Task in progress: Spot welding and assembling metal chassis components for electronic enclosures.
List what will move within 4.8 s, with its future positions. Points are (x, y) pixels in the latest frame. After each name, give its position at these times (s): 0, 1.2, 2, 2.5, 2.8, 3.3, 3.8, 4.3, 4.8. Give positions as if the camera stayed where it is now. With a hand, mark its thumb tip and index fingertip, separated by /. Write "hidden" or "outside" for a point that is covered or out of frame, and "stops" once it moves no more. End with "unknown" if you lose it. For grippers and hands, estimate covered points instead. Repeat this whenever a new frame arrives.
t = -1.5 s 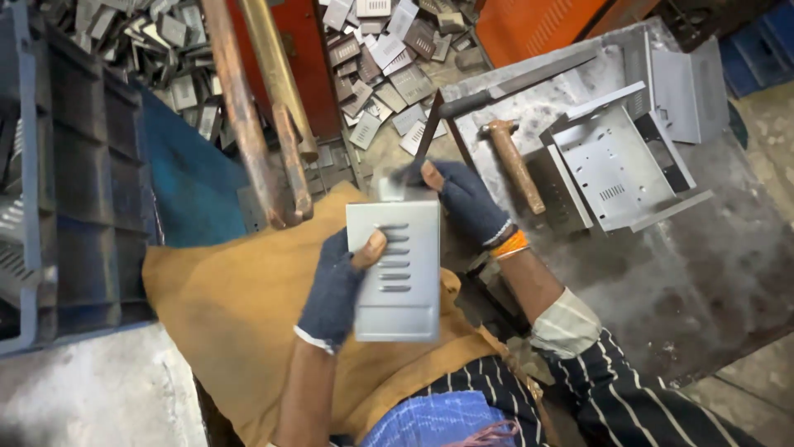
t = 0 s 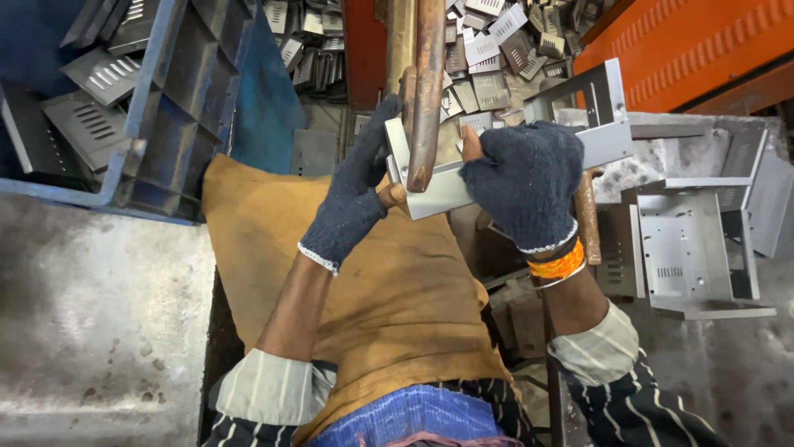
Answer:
metal chassis with louvered end panels: (509, 147) (506, 154) (451, 259) (330, 169) (307, 118) (308, 111) (316, 113) (336, 106) (391, 259)
left hand: (408, 192)/(390, 102) (350, 168)/(375, 101) (358, 216)/(358, 252) (384, 161)/(357, 170) (372, 153)/(350, 150) (369, 146)/(352, 143) (392, 135)/(366, 140) (393, 136)/(375, 128) (433, 242)/(407, 257)
right hand: (462, 132)/(488, 166) (450, 134)/(472, 150) (493, 234)/(484, 216) (417, 226)/(438, 143) (401, 201)/(434, 120) (406, 197)/(432, 125) (442, 163)/(444, 113) (455, 155)/(453, 109) (494, 192)/(470, 197)

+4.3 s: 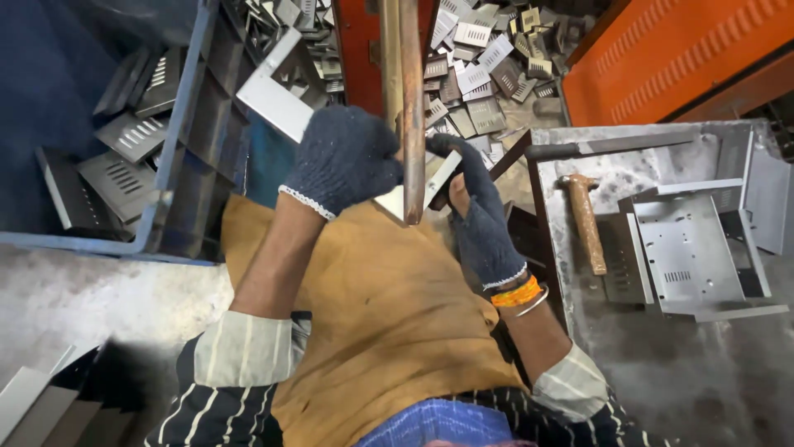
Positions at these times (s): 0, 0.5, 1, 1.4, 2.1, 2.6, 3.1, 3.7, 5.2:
metal chassis with louvered end panels: (347, 137) (383, 261) (787, 218) (742, 236) (639, 251) stops
stack of bent metal chassis: (60, 404) (60, 404) hidden hidden outside (7, 445) (114, 427) (139, 391) (139, 391)
perforated bent metal chassis: hidden hidden hidden hidden hidden hidden (101, 363) outside (264, 167)
left hand: (395, 161)/(378, 155) (440, 255)/(417, 272) (602, 267)/(614, 259) (566, 253)/(563, 255) (135, 348)/(76, 314) (62, 376)/outside (136, 342)/(77, 365) (120, 380)/(103, 346) (117, 144)/(121, 141)
right hand: (453, 173)/(447, 132) (493, 205)/(472, 212) (698, 240)/(752, 236) (666, 232)/(691, 221) (288, 325)/(289, 309) (284, 331)/(284, 319) (267, 346)/(266, 333) (149, 353)/(48, 325) (292, 220)/(317, 197)

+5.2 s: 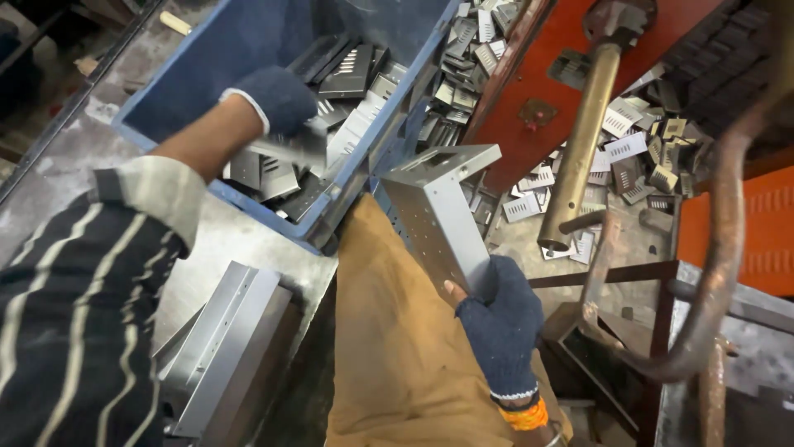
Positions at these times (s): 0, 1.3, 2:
perforated bent metal chassis: (444, 217) (757, 358) (697, 365)
small louvered metal panel: (295, 147) (453, 296) (535, 349)
left hand: (294, 120)/(298, 118) (428, 302)/(463, 292) (518, 315)/(533, 330)
right hand: (451, 285)/(484, 272) (781, 433)/(762, 374) (662, 437)/(671, 392)

